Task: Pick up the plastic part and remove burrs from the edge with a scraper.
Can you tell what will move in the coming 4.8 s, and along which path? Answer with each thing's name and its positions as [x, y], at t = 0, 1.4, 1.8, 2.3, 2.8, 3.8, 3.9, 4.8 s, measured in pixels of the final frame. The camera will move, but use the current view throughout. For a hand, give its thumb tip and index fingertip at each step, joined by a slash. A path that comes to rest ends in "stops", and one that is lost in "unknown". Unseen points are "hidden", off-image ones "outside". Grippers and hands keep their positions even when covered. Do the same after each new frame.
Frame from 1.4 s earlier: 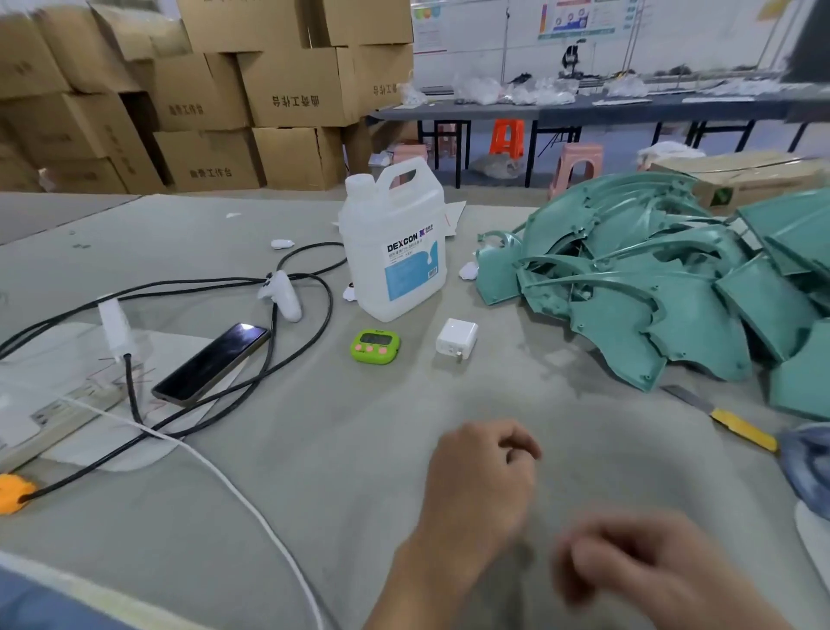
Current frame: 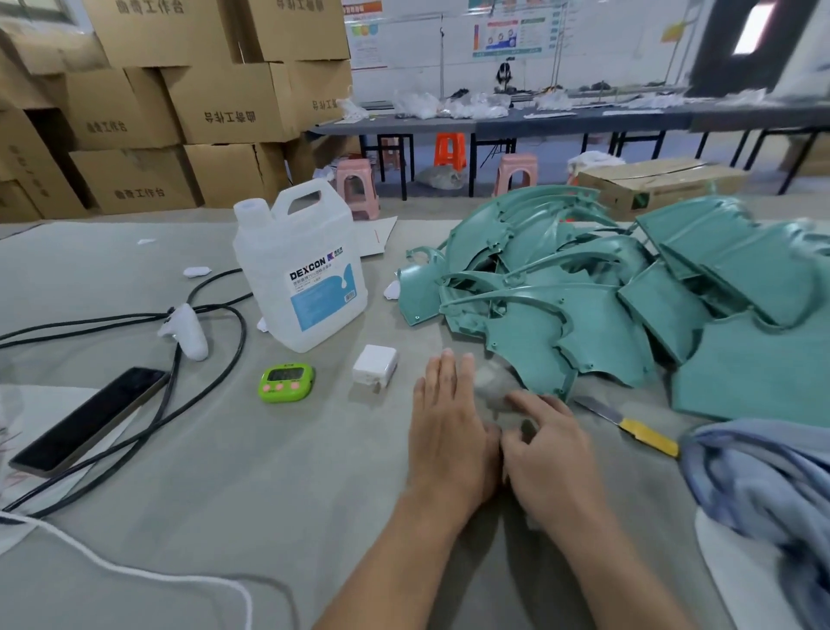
green plastic part with long thin arm: [603, 331] [545, 206] [511, 395] [447, 418] [428, 457] [431, 456] [429, 459] [411, 429]
yellow-handled scraper blade: [633, 427] [633, 427] [631, 426] [629, 424] [644, 410] [589, 399] [617, 397] [561, 400]
left hand: [485, 413]/[462, 346] [486, 363]/[450, 315] [490, 367]/[488, 359] [422, 342]/[405, 386] [453, 368]/[421, 408] [450, 370]/[426, 404] [450, 372]/[429, 409] [403, 348]/[390, 385]
right hand: [510, 431]/[503, 391] [508, 261]/[543, 219] [471, 302]/[490, 290] [660, 418]/[652, 418] [680, 422]/[671, 424] [590, 414]/[600, 420] [619, 407]/[630, 420] [546, 415]/[560, 417]

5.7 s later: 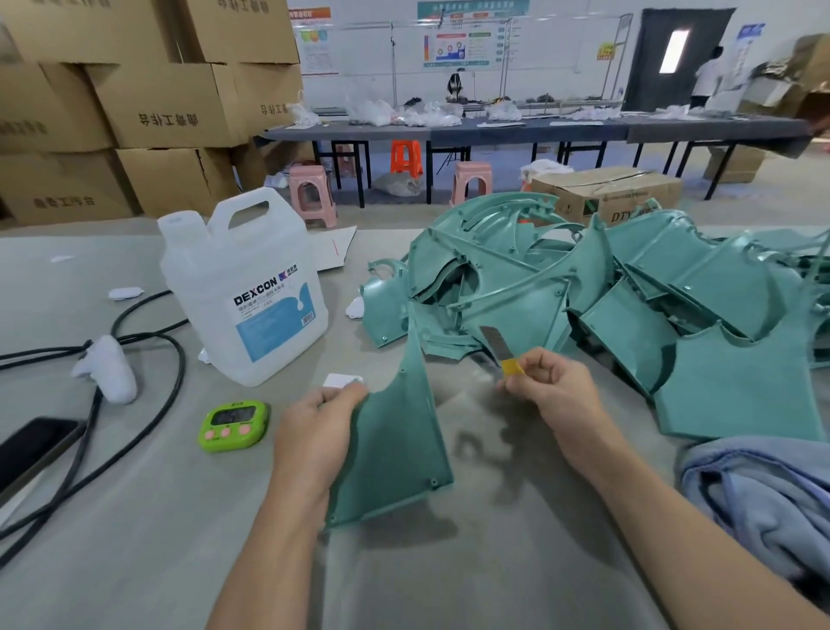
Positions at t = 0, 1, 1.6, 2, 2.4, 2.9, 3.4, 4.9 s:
green plastic part with long thin arm: [393, 442] [411, 465] [399, 452] [447, 400] [457, 411] [448, 397] [449, 395] [514, 398]
yellow-handled scraper blade: [510, 364] [489, 492] [516, 445] [536, 405] [550, 394] [535, 381] [523, 407] [599, 366]
left hand: [362, 381]/[367, 397] [387, 404]/[399, 416] [376, 394]/[388, 406] [409, 408]/[397, 387] [431, 458]/[441, 413] [445, 436]/[440, 445] [439, 442]/[424, 441] [415, 387]/[432, 377]
right hand: [502, 387]/[505, 381] [495, 487]/[476, 492] [509, 465]/[502, 458] [518, 427]/[513, 418] [525, 416]/[518, 408] [525, 403]/[514, 400] [514, 428]/[507, 437] [577, 380]/[568, 387]

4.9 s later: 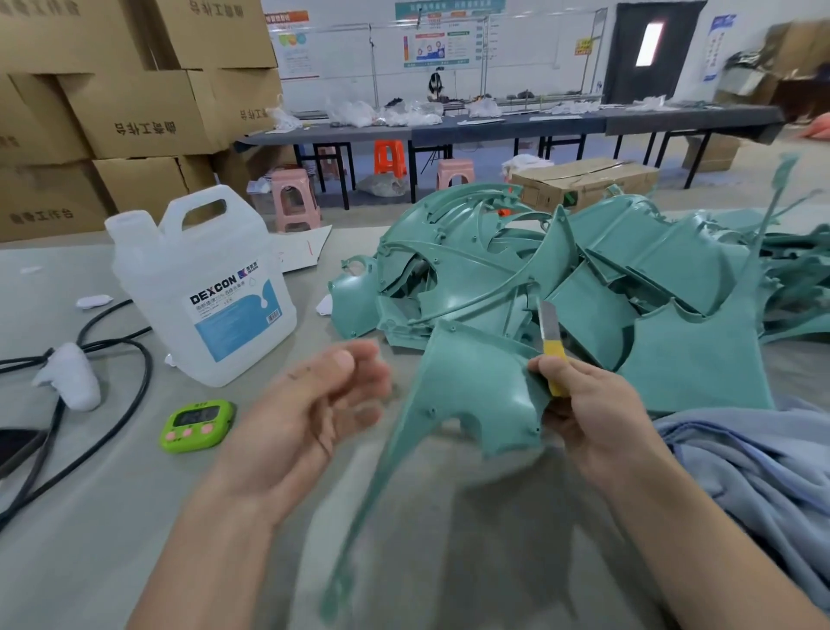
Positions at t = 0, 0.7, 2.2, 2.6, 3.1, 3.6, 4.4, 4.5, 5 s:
green plastic part with long thin arm: [473, 383] [424, 427] [386, 402] [390, 402] [372, 386] [384, 394] [385, 403] [380, 405] [377, 385]
yellow-handled scraper blade: [554, 347] [511, 362] [483, 394] [475, 403] [449, 425] [454, 421] [444, 420] [437, 429] [468, 410]
left hand: [361, 373]/[382, 364] [380, 431]/[388, 391] [356, 408]/[365, 404] [360, 408]/[366, 405] [346, 395]/[351, 395] [355, 401]/[366, 388] [362, 408]/[376, 409] [356, 401]/[371, 403] [342, 405]/[353, 409]
right hand: [534, 362]/[524, 369] [499, 372]/[495, 378] [481, 413]/[487, 420] [471, 414]/[479, 443] [448, 429]/[473, 452] [453, 431]/[478, 450] [441, 434]/[461, 461] [435, 447]/[458, 469] [465, 422]/[498, 449]

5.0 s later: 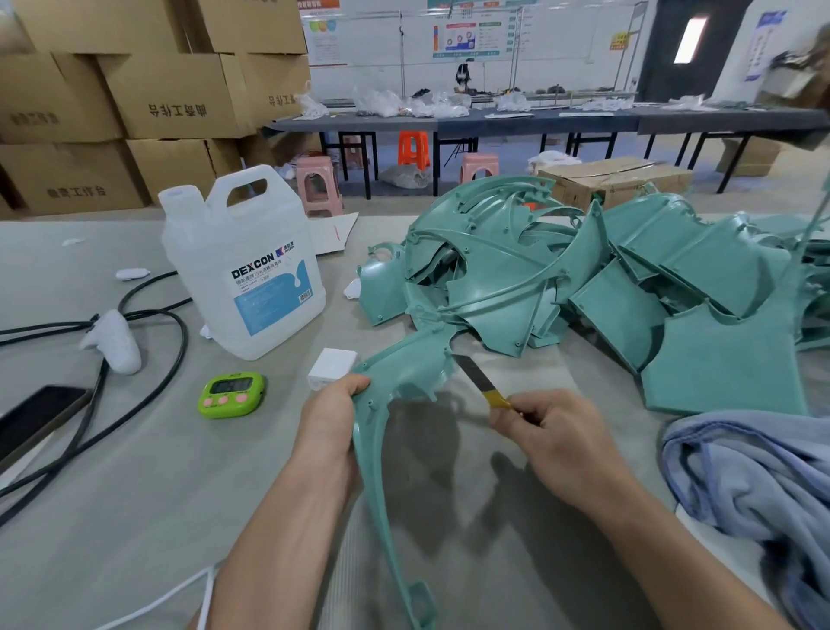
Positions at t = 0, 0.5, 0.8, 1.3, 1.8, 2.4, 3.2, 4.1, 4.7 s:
green plastic part with long thin arm: [406, 366] [415, 371] [421, 374] [435, 366] [454, 363] [443, 365] [440, 361] [423, 346] [437, 376]
yellow-handled scraper blade: [494, 396] [469, 405] [446, 427] [496, 393] [502, 382] [472, 463] [473, 474] [553, 369] [579, 383]
left hand: [371, 384]/[382, 387] [391, 379]/[398, 378] [388, 385]/[400, 386] [405, 386]/[414, 388] [423, 394]/[432, 388] [415, 399]/[426, 375] [407, 396]/[416, 374] [388, 373]/[395, 375] [389, 351]/[419, 365]
right hand: [491, 407]/[522, 435] [465, 421]/[502, 449] [444, 441]/[460, 468] [503, 393]/[512, 426] [477, 390]/[474, 413] [458, 481]/[459, 490] [459, 485]/[444, 482] [537, 397]/[542, 416] [477, 380]/[459, 398]

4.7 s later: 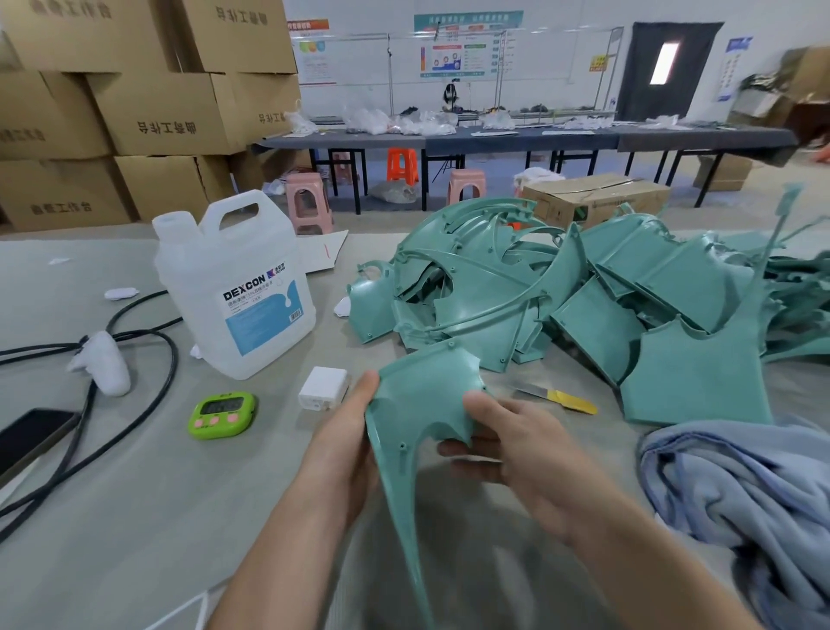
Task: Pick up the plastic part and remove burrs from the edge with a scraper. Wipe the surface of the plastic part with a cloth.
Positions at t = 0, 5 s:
green plastic part with long thin arm: [424, 394] [389, 414]
blue-grey cloth: [744, 498] [497, 453]
left hand: [378, 369]/[407, 382] [399, 395]/[420, 401]
right hand: [462, 397]/[446, 415] [423, 396]/[432, 349]

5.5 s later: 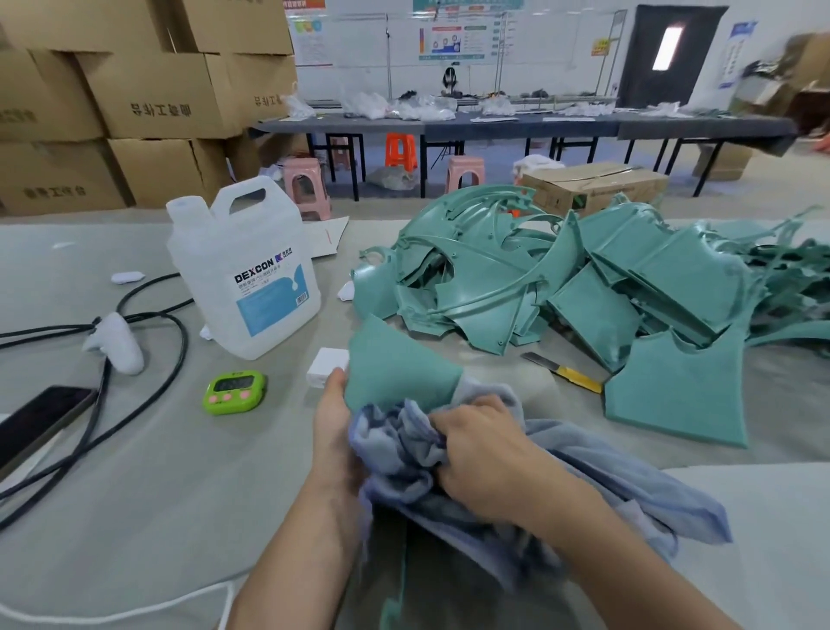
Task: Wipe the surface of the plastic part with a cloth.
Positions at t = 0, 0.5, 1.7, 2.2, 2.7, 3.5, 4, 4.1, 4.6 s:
green plastic part with long thin arm: [399, 374] [363, 355] [396, 367] [401, 367] [399, 378] [392, 322] [531, 356] [581, 377] outside
blue-grey cloth: [499, 474] [500, 503] [555, 450] stops
left hand: [350, 363]/[389, 374] [333, 375]/[332, 344] [353, 348]/[376, 347] [376, 373]/[377, 367] [389, 364]/[351, 344] [381, 342]/[391, 344] [496, 380]/[500, 409] [537, 406]/[540, 430] outside
right hand: [428, 453]/[428, 449] [443, 484]/[396, 464] [453, 367]/[454, 348] [444, 393]/[428, 400] [429, 391]/[417, 404] [442, 362]/[440, 391] [575, 418]/[558, 441] [623, 451]/[606, 469] outside

